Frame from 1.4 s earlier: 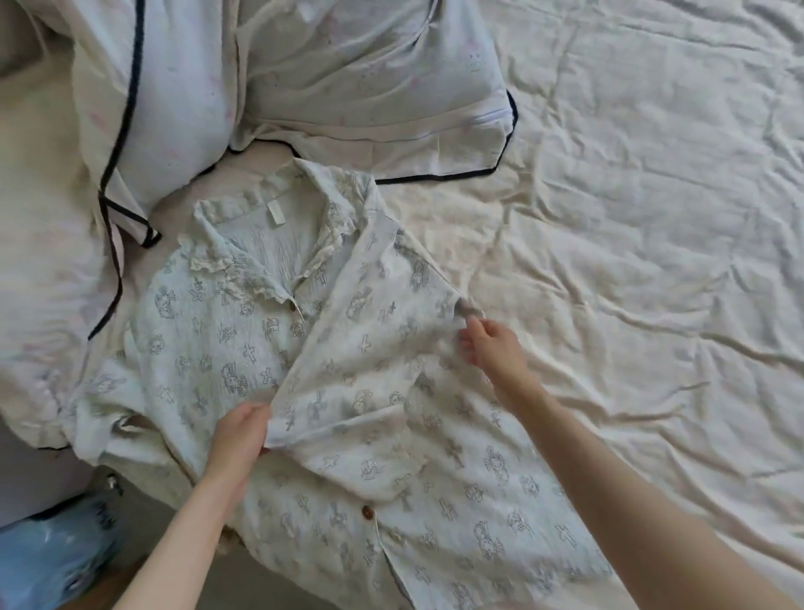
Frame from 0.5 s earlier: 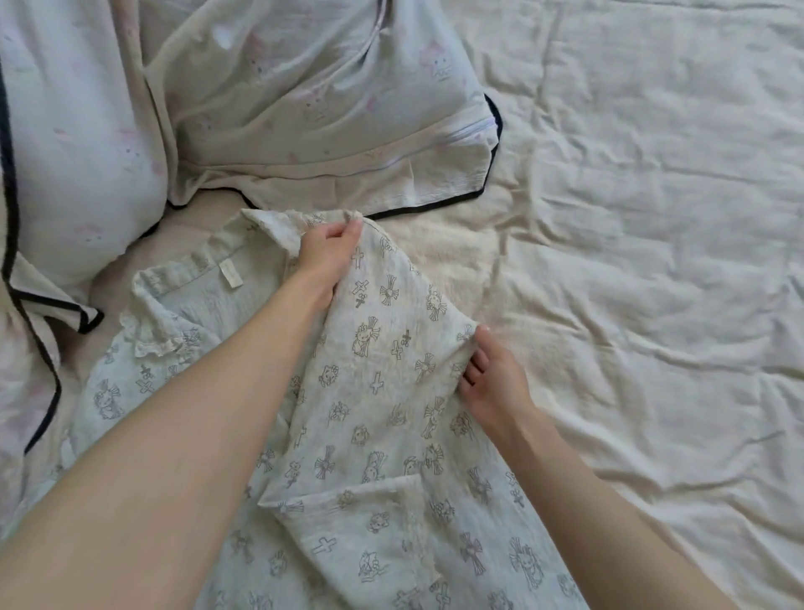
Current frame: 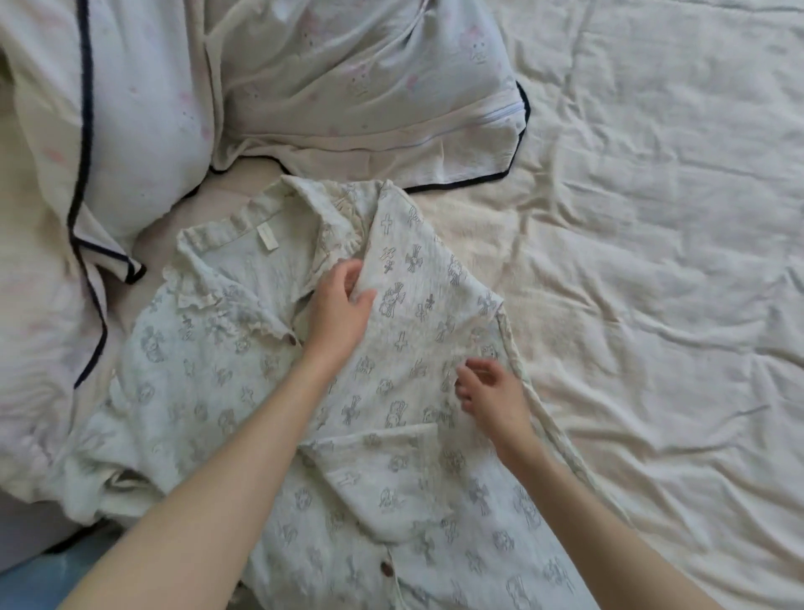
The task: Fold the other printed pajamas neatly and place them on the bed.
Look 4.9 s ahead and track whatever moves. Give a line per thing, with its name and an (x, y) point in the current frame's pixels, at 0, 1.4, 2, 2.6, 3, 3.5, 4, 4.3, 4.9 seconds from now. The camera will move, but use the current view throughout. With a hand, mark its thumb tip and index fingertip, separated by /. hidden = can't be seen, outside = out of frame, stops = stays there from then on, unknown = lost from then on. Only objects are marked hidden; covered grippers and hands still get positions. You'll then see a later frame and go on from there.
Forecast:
cream printed pajama shirt: (352, 440) (340, 468) (341, 471) (307, 460) (239, 484) (253, 475) (211, 490) (206, 495) (224, 484)
left hand: (374, 286)/(364, 262) (266, 530)/(266, 530) (216, 535)/(225, 527) (90, 455)/(91, 431) (44, 504)/(30, 515) (75, 484)/(111, 473) outside (3, 420)/outside outside
right hand: (460, 367)/(459, 367) (368, 509)/(368, 529) (360, 503)/(367, 489) (144, 489)/(143, 443) (118, 478)/(115, 492) (98, 501)/(109, 489) (98, 507)/(94, 502) (77, 498)/(76, 500) (98, 466)/(106, 420)

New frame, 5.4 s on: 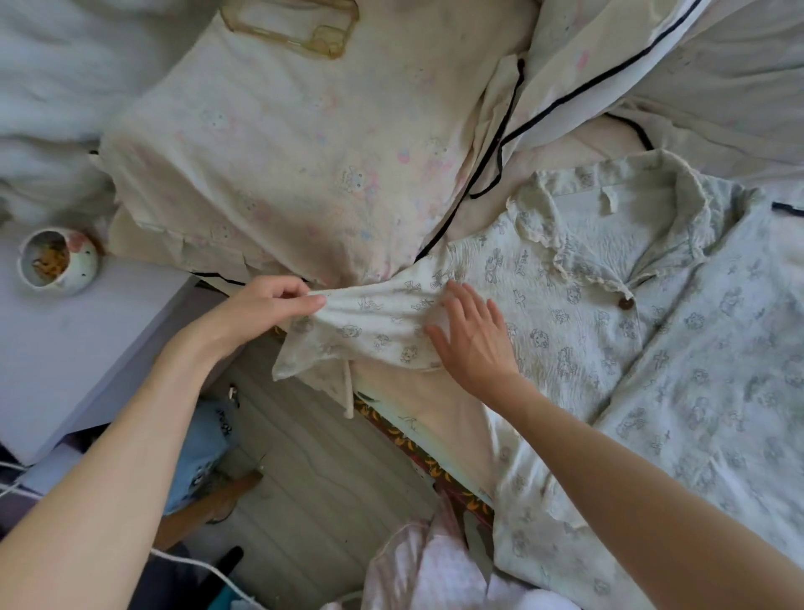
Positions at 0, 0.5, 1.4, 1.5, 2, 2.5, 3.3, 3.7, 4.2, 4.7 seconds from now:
cream printed pajama shirt: (634, 409) (628, 398) (667, 408) (666, 406) (692, 417) (705, 412) (673, 415) (660, 406) (644, 399) (639, 404)
left hand: (334, 301)/(314, 321) (311, 312)/(284, 327) (605, 341)/(601, 309) (547, 343)/(542, 297) (550, 341)/(530, 330) (726, 392)/(705, 364) (604, 398)/(599, 359) (535, 394)/(562, 341) (557, 439)/(556, 430) (614, 452)/(611, 458)
right hand: (430, 320)/(445, 290) (415, 318)/(423, 276) (636, 420)/(652, 375) (639, 424)/(659, 376) (642, 423)/(641, 382) (761, 425)/(721, 427) (787, 442)/(773, 483) outside (757, 430)/(764, 412) (710, 370)/(711, 387)

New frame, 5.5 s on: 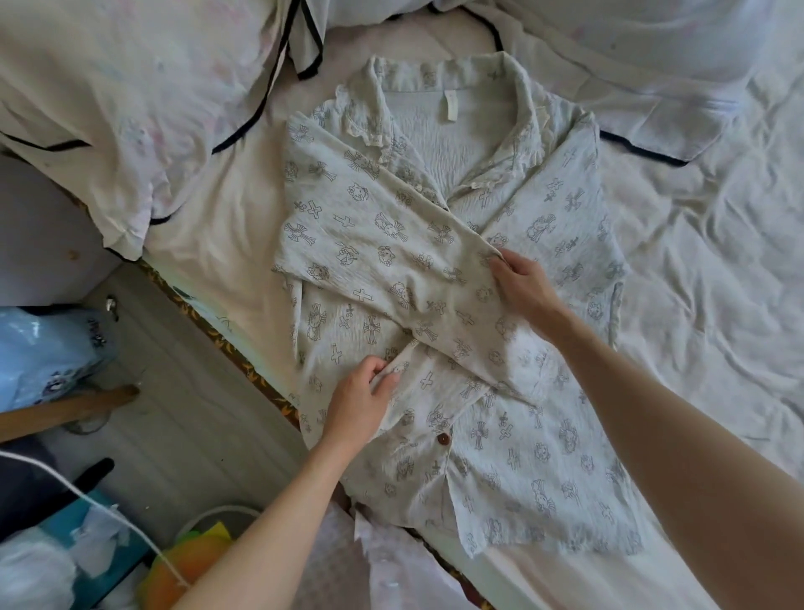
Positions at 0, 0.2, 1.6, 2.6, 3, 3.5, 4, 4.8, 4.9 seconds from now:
cream printed pajama shirt: (450, 314) (450, 316) (449, 315) (423, 307) (395, 286) (422, 299) (444, 317) (454, 340) (455, 345)
left hand: (397, 370)/(391, 378) (401, 356)/(394, 352) (368, 397)/(369, 398) (291, 261)/(290, 269) (271, 256)/(266, 266) (292, 292)/(282, 291) (324, 415)/(321, 412) (323, 512)/(322, 495) (323, 517)/(324, 499)
right hand: (489, 255)/(473, 255) (467, 253)/(470, 262) (622, 351)/(610, 359) (306, 132)/(322, 121) (287, 112)/(291, 115) (351, 191)/(353, 167) (527, 386)/(540, 354) (607, 472)/(608, 489) (612, 480)/(607, 486)

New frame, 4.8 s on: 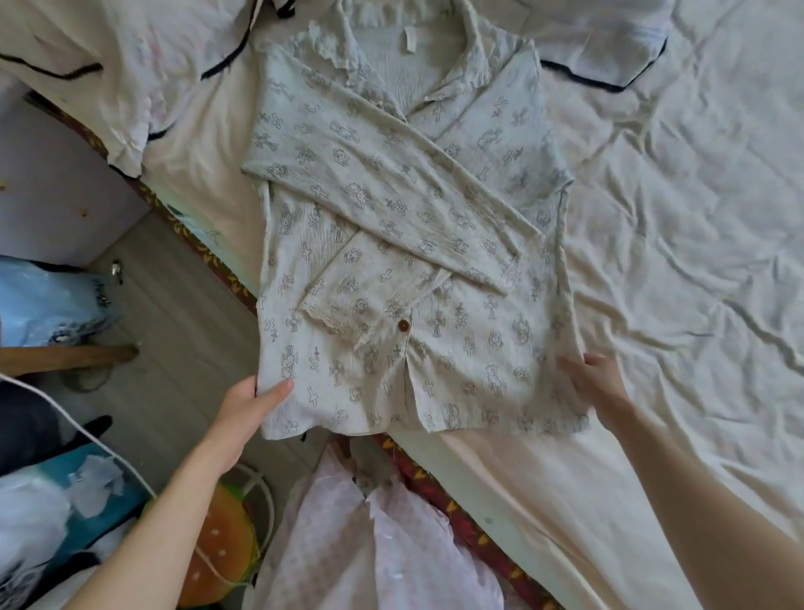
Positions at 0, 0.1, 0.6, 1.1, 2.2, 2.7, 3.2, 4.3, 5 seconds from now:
cream printed pajama shirt: (412, 233) (411, 233) (412, 172) (403, 150) (406, 136) (408, 60) (406, 95) (405, 113) (421, 249)
left hand: (291, 380)/(293, 373) (290, 379)/(293, 370) (232, 191)/(239, 188) (252, 182)/(241, 137) (249, 58)/(256, 63) outside outside (271, 179)/(253, 170) (256, 311)/(243, 288)
right hand: (560, 364)/(560, 376) (562, 366)/(558, 373) (599, 185)/(605, 199) (555, 187)/(565, 153) (543, 96)/(539, 101) outside outside (547, 181)/(549, 185) (588, 338)/(588, 333)

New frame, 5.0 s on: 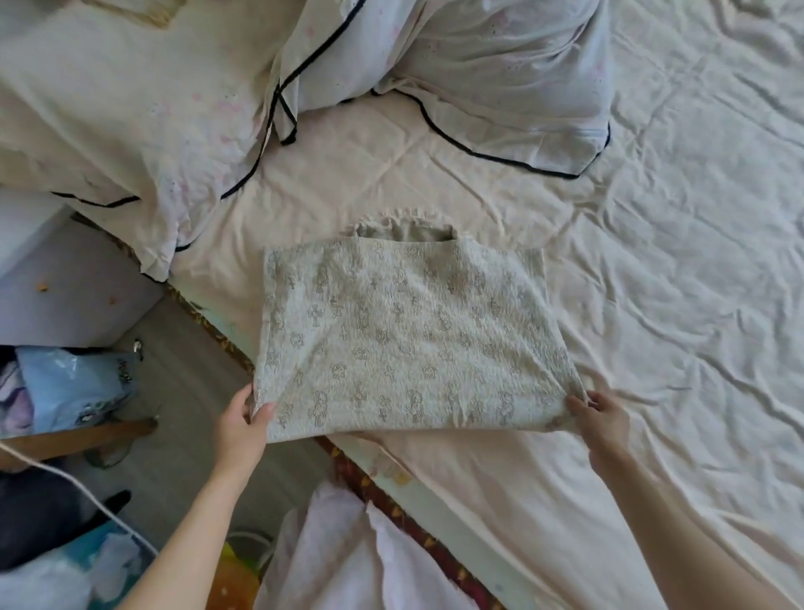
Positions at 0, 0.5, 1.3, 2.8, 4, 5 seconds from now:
cream printed pajama shirt: (412, 333) (421, 338) (484, 327) (496, 345) (478, 334) outside
left hand: (270, 401)/(257, 380) (298, 376)/(277, 348) (474, 400)/(452, 369) (462, 397)/(421, 386) (436, 296)/(432, 303) outside
right hand: (570, 403)/(571, 397) (437, 419)/(430, 389) (555, 357)/(557, 372) (552, 395)/(549, 410) (526, 328)/(520, 331) outside

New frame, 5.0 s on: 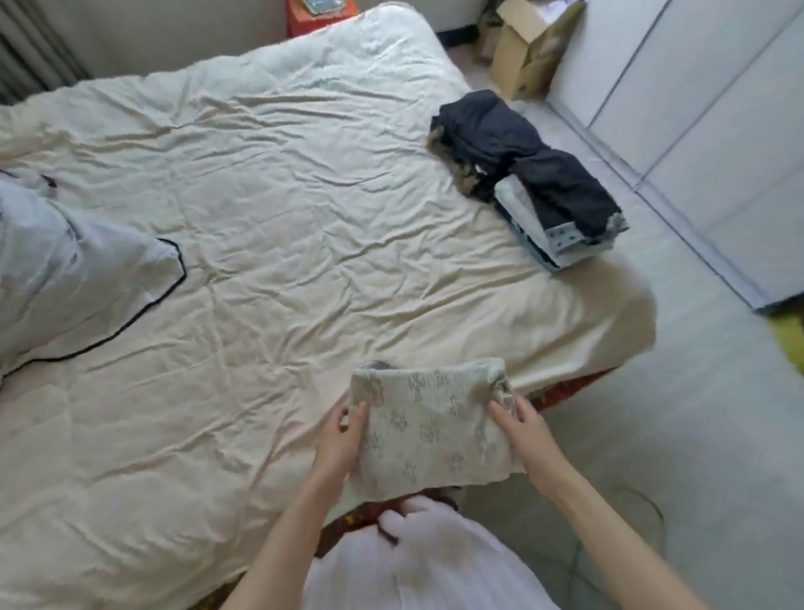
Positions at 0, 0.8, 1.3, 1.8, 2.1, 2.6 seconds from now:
cream printed pajama shirt: (430, 425) outside outside outside outside (687, 64)
left hand: (363, 399)/(364, 405) (770, 343)/(753, 347) outside outside (802, 99)/(801, 107) (674, 81)/(672, 84)
right hand: (486, 403)/(482, 391) outside outside outside outside (682, 30)/(677, 34)

